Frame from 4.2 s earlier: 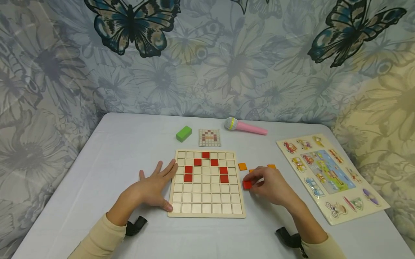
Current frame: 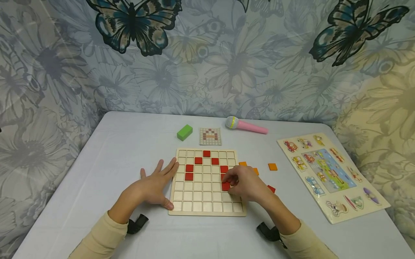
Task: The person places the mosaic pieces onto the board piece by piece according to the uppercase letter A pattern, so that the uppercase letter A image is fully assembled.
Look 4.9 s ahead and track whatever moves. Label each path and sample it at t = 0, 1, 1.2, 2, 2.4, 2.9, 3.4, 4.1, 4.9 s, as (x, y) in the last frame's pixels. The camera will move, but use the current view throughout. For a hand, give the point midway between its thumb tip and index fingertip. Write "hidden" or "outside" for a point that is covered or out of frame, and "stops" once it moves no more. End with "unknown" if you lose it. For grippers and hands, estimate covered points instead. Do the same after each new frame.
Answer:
red square mosaic tile: (272, 189) (272, 189) (272, 189) (272, 189) (272, 189) (270, 191) (270, 190) (265, 188) (260, 186)
right hand: (233, 188) (248, 186) (251, 186) (267, 187) (272, 188) (277, 193) (278, 193) (269, 191) (264, 189)

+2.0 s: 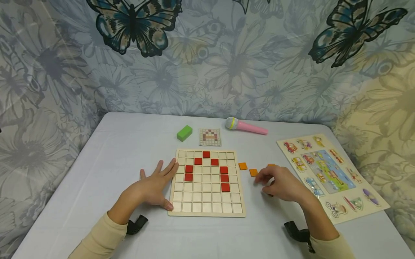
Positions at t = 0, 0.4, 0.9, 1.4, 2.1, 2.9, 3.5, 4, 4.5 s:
red square mosaic tile: (270, 194) (270, 194) (270, 192) (269, 191) (265, 189) (259, 187) (250, 185) (235, 188) (220, 188)
right hand: (266, 188) (271, 189) (276, 194) (278, 194) (269, 192) (264, 190) (253, 188) (240, 190) (225, 190)

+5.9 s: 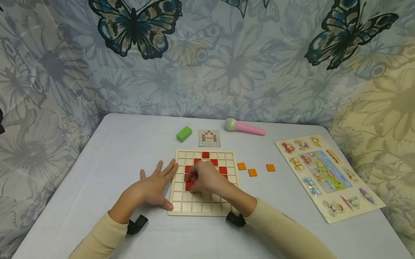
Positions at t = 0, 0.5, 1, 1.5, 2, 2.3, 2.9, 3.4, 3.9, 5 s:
right hand: (194, 187) (192, 188) (193, 188) (197, 183) (216, 172) (228, 166) (243, 164) (247, 166) (247, 167) (243, 165)

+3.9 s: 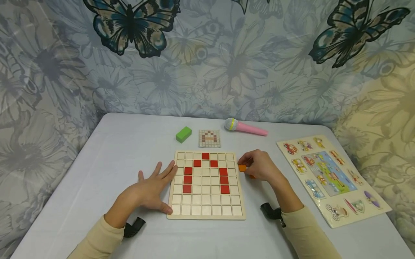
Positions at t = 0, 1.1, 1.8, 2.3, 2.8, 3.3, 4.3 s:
orange square mosaic tile: (242, 168) (238, 165) (221, 171) (210, 174) (201, 177) (198, 179) (196, 180)
right hand: (248, 169) (243, 166) (226, 172) (217, 177) (207, 180) (203, 181) (203, 182)

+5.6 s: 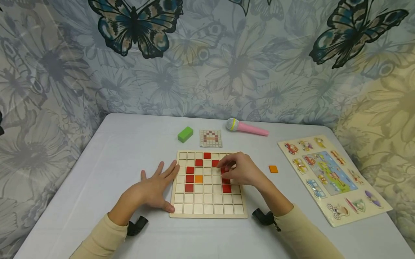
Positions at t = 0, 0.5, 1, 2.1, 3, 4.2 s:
orange square mosaic tile: (255, 174) (255, 174) (255, 174) (255, 173) (248, 173) (222, 174)
right hand: (227, 173) (241, 169) (252, 167) (261, 176) (253, 174) (227, 176)

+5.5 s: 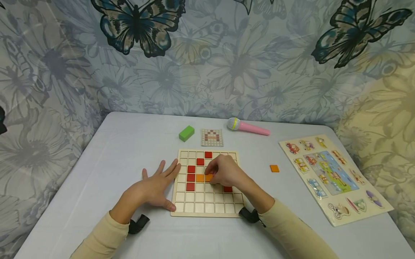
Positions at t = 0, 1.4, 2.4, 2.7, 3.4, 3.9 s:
right hand: (214, 180) (220, 177) (252, 166) (262, 165) (274, 166) (279, 171)

